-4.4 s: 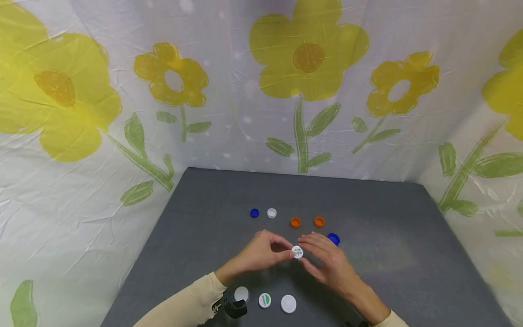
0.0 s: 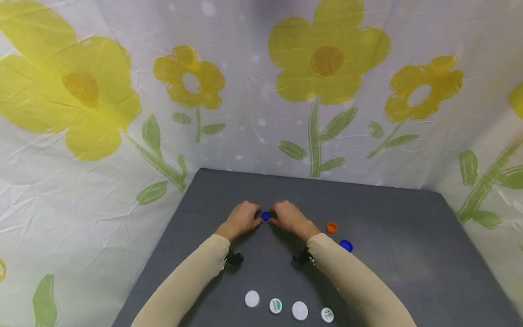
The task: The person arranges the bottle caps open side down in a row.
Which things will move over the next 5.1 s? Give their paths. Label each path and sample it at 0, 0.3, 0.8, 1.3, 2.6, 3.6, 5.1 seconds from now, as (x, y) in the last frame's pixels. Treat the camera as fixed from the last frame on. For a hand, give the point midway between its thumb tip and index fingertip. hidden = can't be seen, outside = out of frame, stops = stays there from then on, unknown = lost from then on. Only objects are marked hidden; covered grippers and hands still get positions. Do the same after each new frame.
small blue bottle cap: (266, 216) (265, 216) (268, 214) (272, 215) (288, 244) (286, 247) (259, 264)
left hand: (256, 217) (260, 215) (262, 214) (266, 216) (279, 242) (280, 249) (248, 266)
right hand: (267, 219) (266, 219) (266, 216) (269, 215) (284, 243) (285, 248) (260, 267)

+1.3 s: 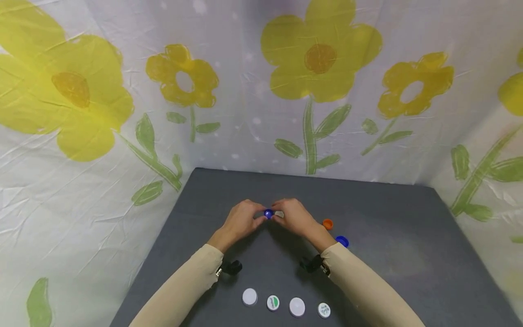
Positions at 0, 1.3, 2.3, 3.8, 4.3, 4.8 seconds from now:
small blue bottle cap: (268, 213) (284, 242) (283, 245) (256, 262) stops
left hand: (263, 214) (276, 240) (276, 247) (245, 264) (245, 264) (245, 256)
right hand: (266, 214) (280, 240) (281, 245) (257, 265) (257, 265) (264, 257)

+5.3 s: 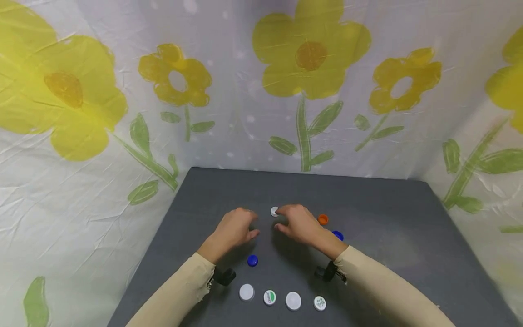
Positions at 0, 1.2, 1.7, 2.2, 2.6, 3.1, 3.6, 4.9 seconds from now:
small plain white bottle cap: (275, 212) (275, 212) (275, 210) (277, 212) (282, 218) (281, 234) (285, 239) (281, 236)
left hand: (251, 228) (266, 213) (267, 213) (269, 213) (274, 219) (275, 234) (277, 238) (273, 236)
right hand: (271, 219) (274, 214) (273, 212) (276, 212) (280, 218) (279, 233) stops

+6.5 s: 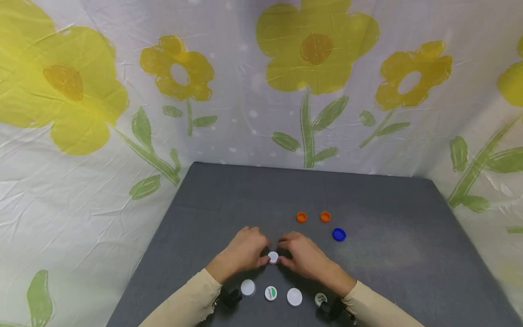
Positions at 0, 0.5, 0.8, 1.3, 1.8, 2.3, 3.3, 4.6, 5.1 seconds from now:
orange bottle cap: (301, 217) (301, 217) (301, 217) (302, 217) (302, 217) (304, 216) (301, 232) (295, 242) (299, 244)
left hand: (263, 253) (273, 229) (286, 217) (290, 217) (293, 219) (296, 217) (296, 232) (288, 241) (289, 243)
right hand: (274, 252) (296, 221) (302, 214) (300, 216) (302, 219) (302, 217) (298, 232) (297, 242) (296, 245)

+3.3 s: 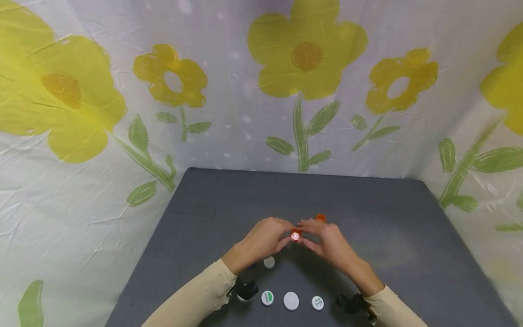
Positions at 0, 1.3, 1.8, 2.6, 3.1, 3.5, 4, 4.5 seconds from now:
orange bottle cap: (295, 235) (289, 245) (293, 247) (291, 259) (290, 263) stops
left hand: (291, 235) (282, 245) (284, 246) (280, 260) (279, 263) (279, 264) (281, 243) (301, 222)
right hand: (292, 235) (291, 245) (290, 248) (288, 259) (289, 263) (289, 264) (306, 238) (319, 221)

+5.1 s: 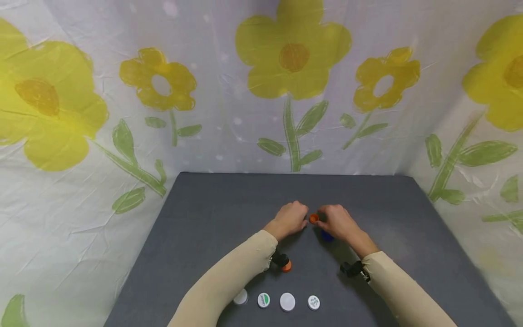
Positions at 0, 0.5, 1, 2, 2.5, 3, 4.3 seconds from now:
orange bottle cap: (314, 218) (313, 218) (309, 219) (292, 238) (287, 244) (289, 242) (297, 242)
left hand: (301, 219) (304, 221) (299, 222) (285, 239) (281, 244) (280, 243) (286, 242)
right hand: (312, 218) (312, 220) (306, 219) (289, 237) (285, 243) (284, 242) (292, 244)

